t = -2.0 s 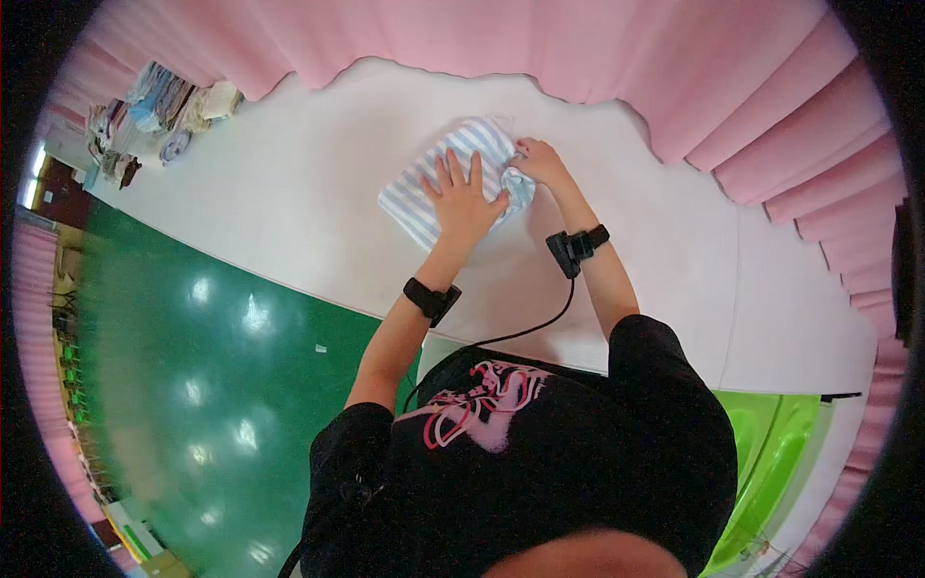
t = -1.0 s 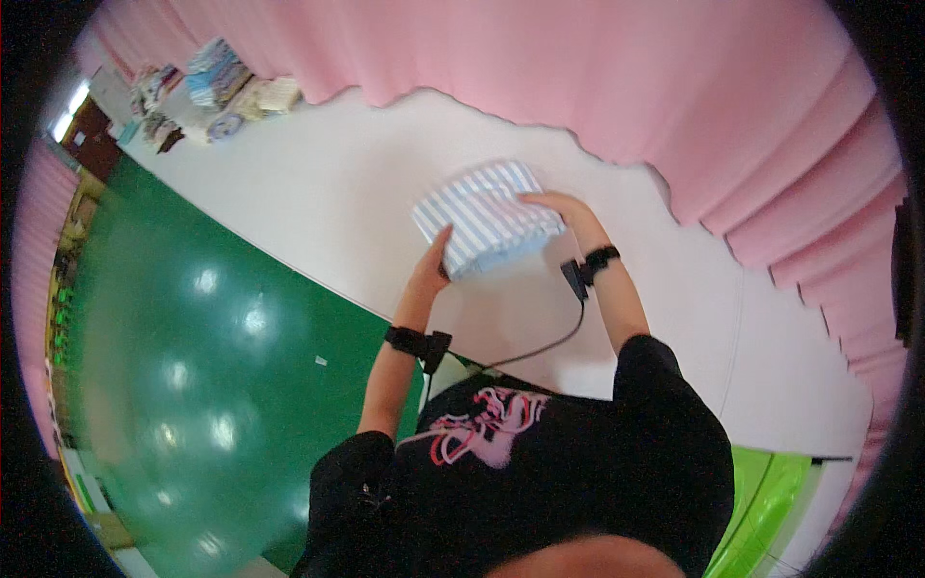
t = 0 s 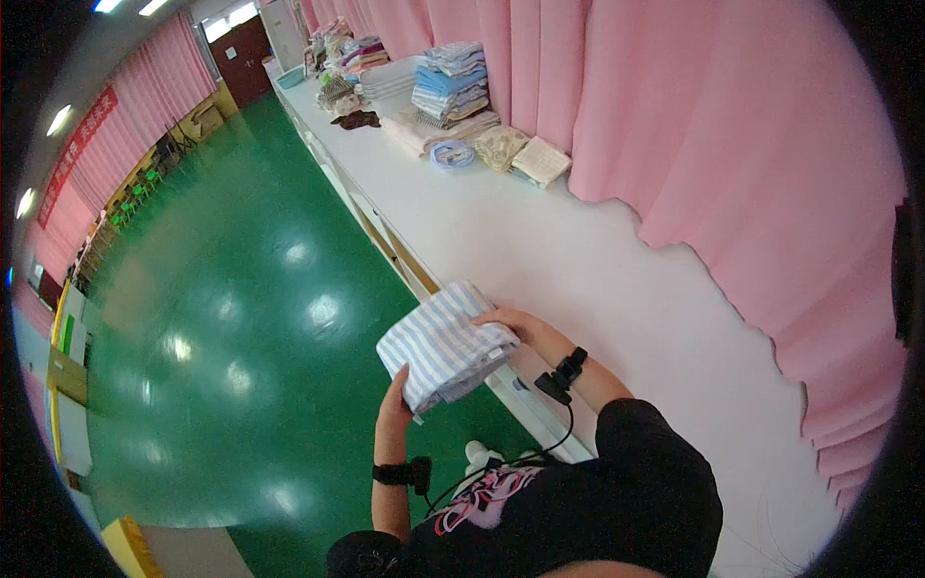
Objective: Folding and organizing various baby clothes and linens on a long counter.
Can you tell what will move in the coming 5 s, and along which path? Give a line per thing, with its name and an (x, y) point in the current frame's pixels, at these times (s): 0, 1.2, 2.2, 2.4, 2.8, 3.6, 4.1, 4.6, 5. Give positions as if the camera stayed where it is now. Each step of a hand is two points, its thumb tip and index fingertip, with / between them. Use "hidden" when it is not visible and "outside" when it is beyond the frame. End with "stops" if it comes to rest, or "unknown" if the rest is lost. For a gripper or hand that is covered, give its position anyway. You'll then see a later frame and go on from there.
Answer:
folded blue-and-white striped garment: (447, 347) (555, 145) (527, 139) stops
small pink towel: hidden hidden hidden hidden hidden (366, 69) (366, 69) (375, 72) (315, 92)
striped baby romper with blue sleeves: hidden hidden hidden hidden hidden (356, 74) (356, 74) (367, 77) (317, 89)
left hand: (406, 368)/(418, 365) (484, 136)/(482, 133) (282, 215)/(283, 223) (277, 215)/(278, 220) (268, 180)/(269, 182) (267, 120)/(269, 122) (286, 104)/(287, 106) (303, 95)/(303, 98) (312, 96)/(317, 100)
right hand: (475, 321)/(466, 311) (549, 156)/(566, 162) (350, 156)/(351, 155) (333, 152)/(335, 152) (318, 129)/(320, 130) (322, 86)/(327, 90) (366, 75)/(371, 85) (373, 81)/(381, 88) (320, 98)/(330, 101)

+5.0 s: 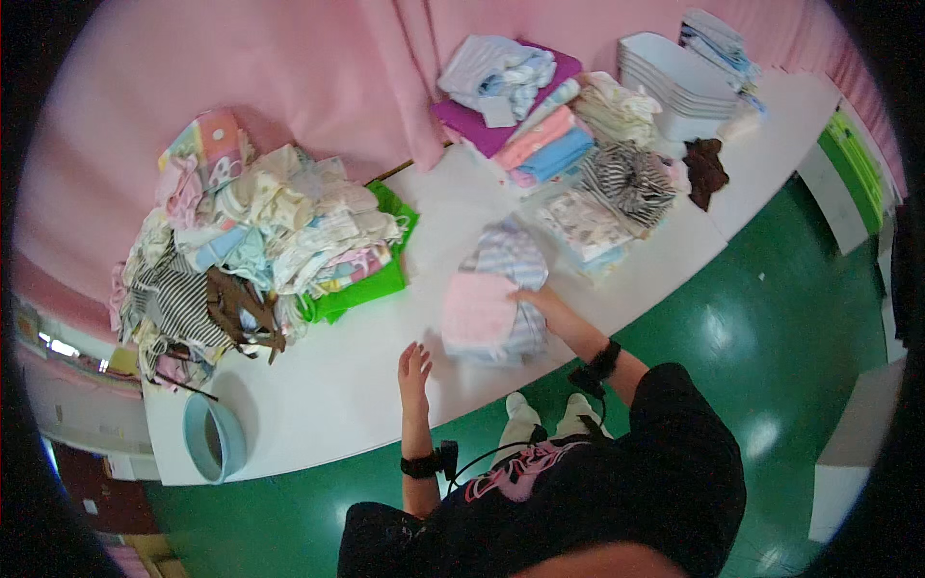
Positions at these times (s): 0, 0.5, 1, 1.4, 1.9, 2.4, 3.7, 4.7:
small pink towel: (478, 308) (647, 388) (786, 360) (814, 287) (837, 226) (822, 132) (805, 99) (806, 101)
striped baby romper with blue sleeves: (509, 282) (677, 340) (818, 336) (836, 269) (854, 215) (837, 139) (821, 97) (821, 97)
left hand: (415, 354)/(417, 346) (611, 347)/(609, 327) (772, 335)/(765, 309) (806, 271)/(795, 256) (830, 212)/(822, 203) (806, 130)/(800, 121) (802, 107)/(800, 115) (804, 104)/(801, 106)
right hand: (514, 294)/(511, 274) (672, 373)/(680, 329) (790, 357)/(796, 330) (817, 294)/(822, 277) (842, 235)/(840, 227) (822, 144)/(814, 140) (808, 113)/(804, 99) (806, 110)/(802, 108)

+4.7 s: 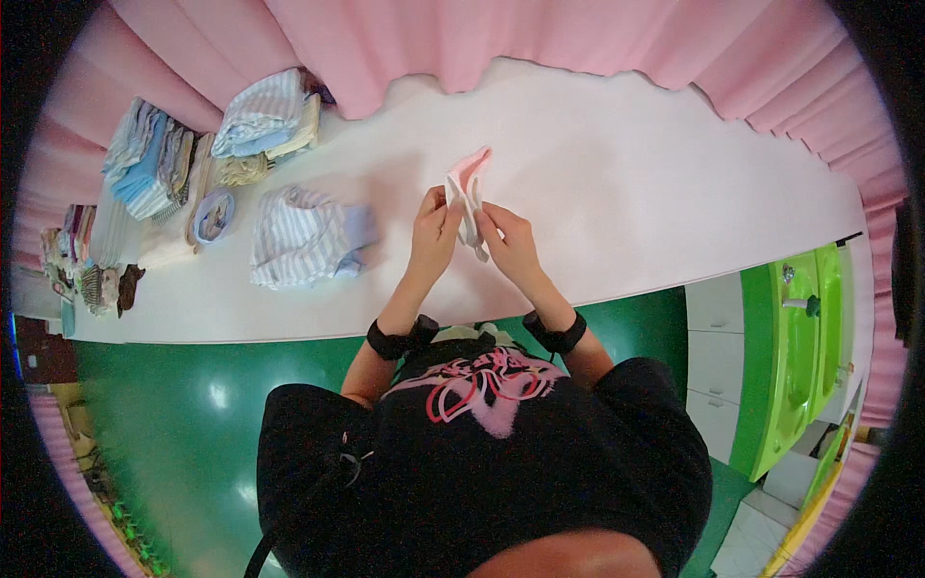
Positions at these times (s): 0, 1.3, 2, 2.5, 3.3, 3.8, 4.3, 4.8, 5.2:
small pink towel: (467, 195) (513, 151) (501, 195) (501, 195) (502, 212) (511, 124) (527, 156) (521, 157) (508, 188)
left hand: (459, 203)/(461, 203) (417, 69)/(412, 66) (458, 120)/(450, 95) unknown
right hand: (481, 221)/(478, 208) (616, 63)/(607, 58) (585, 138)/(586, 117) (521, 230)/(528, 187) (549, 200)/(561, 206) (600, 130)/(595, 124) (642, 152)/(632, 147) (606, 128)/(603, 112) (573, 169)/(573, 155)

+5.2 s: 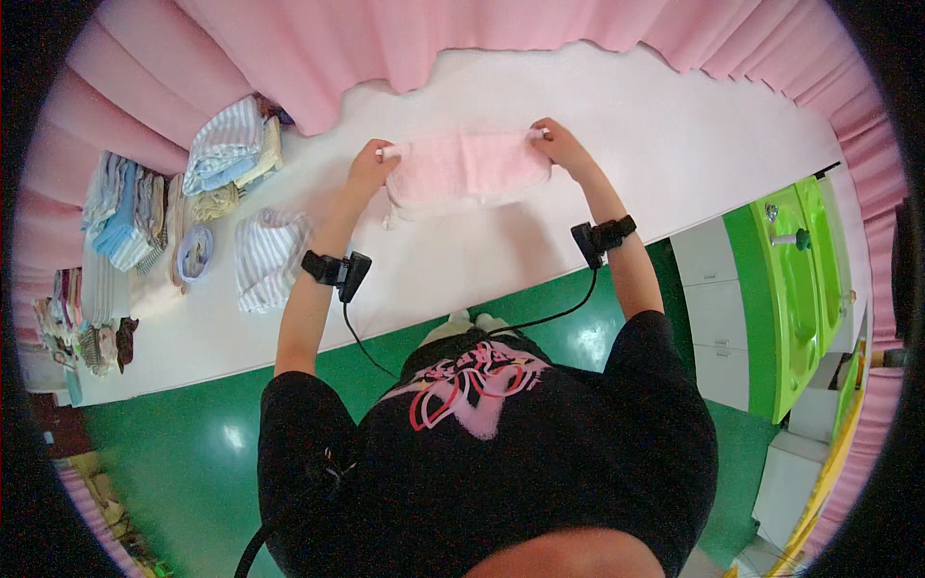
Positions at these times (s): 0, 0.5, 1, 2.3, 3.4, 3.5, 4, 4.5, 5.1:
small pink towel: (467, 168) (460, 190) (462, 195) (470, 203) (482, 217) (481, 216) (479, 122) (480, 213) (472, 229)
left hand: (397, 159)/(391, 146) (411, 227)/(422, 204) (406, 228)/(416, 210) (447, 210)/(439, 174) (463, 213)/(461, 217) (464, 212)/(461, 216) (460, 169)/(458, 143) (458, 229)/(441, 212) (478, 273)/(470, 231)
right hand: (532, 143)/(530, 130) (521, 208)/(513, 186) (525, 201)/(525, 196) (513, 193)/(519, 166) (504, 214)/(515, 196) (503, 214)/(512, 195) (516, 168)/(509, 148) (512, 228)/(518, 217) (497, 262)/(496, 228)

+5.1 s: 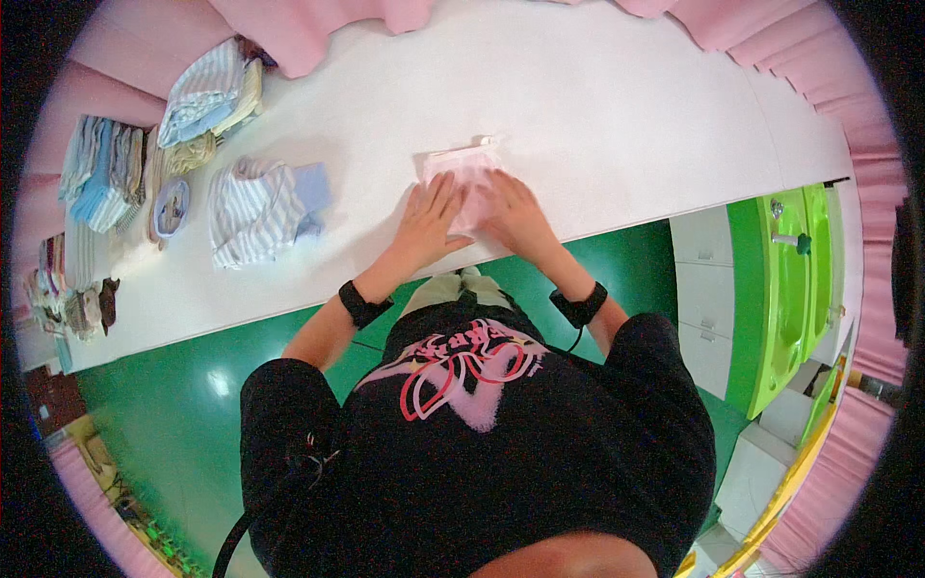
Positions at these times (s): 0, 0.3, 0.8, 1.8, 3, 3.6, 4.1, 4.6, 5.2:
small pink towel: (462, 185) (459, 208) (405, 263) (196, 274) (188, 282) stops
striped baby romper with blue sleeves: (262, 212) (262, 212) (262, 212) (262, 212) (262, 212) (262, 212) (182, 217) (213, 171) (376, 80)
left hand: (466, 233)/(460, 187) (460, 280)/(461, 223) (377, 267)/(369, 250) (173, 265)/(165, 264) (213, 267)/(199, 258) (217, 278)/(202, 268) (266, 245)/(212, 215) (299, 225)/(220, 203) (250, 42)/(207, 41)
right hand: (488, 223)/(489, 186) (485, 269)/(470, 221) (426, 246)/(416, 227) (272, 245)/(254, 223) outside (260, 233)/(235, 213) (143, 161)/(146, 131) (172, 93)/(178, 61) (551, 1)/outside

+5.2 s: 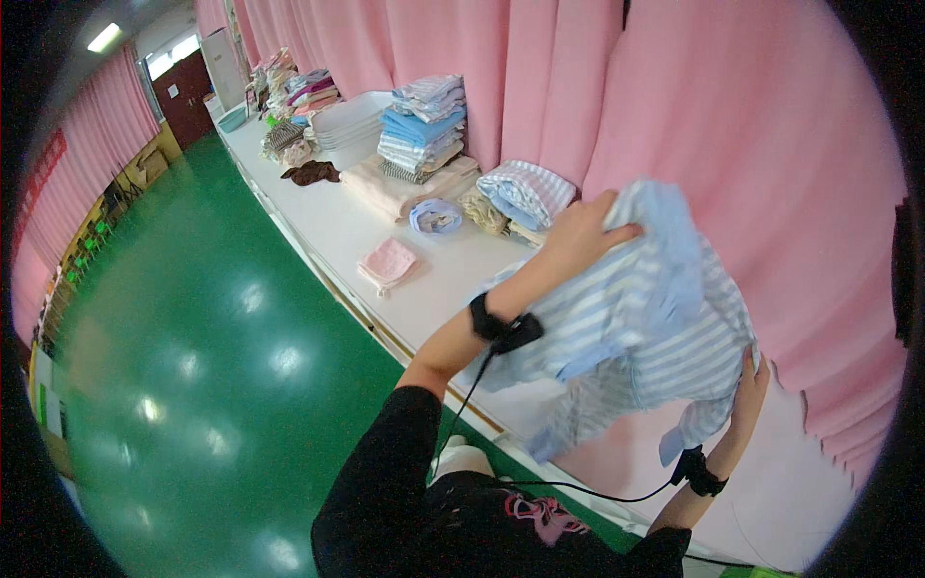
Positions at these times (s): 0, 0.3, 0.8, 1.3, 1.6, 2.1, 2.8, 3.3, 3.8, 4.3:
striped baby romper with blue sleeves: (643, 321) (623, 384) (624, 383) (650, 417) (644, 414) (649, 402) (654, 417) (658, 427) (657, 422) (664, 419)
left hand: (628, 237)/(611, 203) (630, 346)/(640, 308) (589, 347)/(595, 329) (594, 306)/(588, 295) (596, 338)/(598, 312) (551, 351)/(551, 331) (512, 348)/(506, 326) (627, 408)/(632, 379) (604, 306)/(590, 288) (582, 310)/(590, 291)
right hand: (747, 350)/(744, 345) (697, 415)/(695, 415) (683, 446)/(687, 443) (731, 447)/(749, 438) (686, 435)/(707, 431) (732, 331)/(745, 320) (723, 437)/(731, 426) (703, 503)/(719, 483) (741, 427)/(739, 427) (732, 359)/(730, 366)

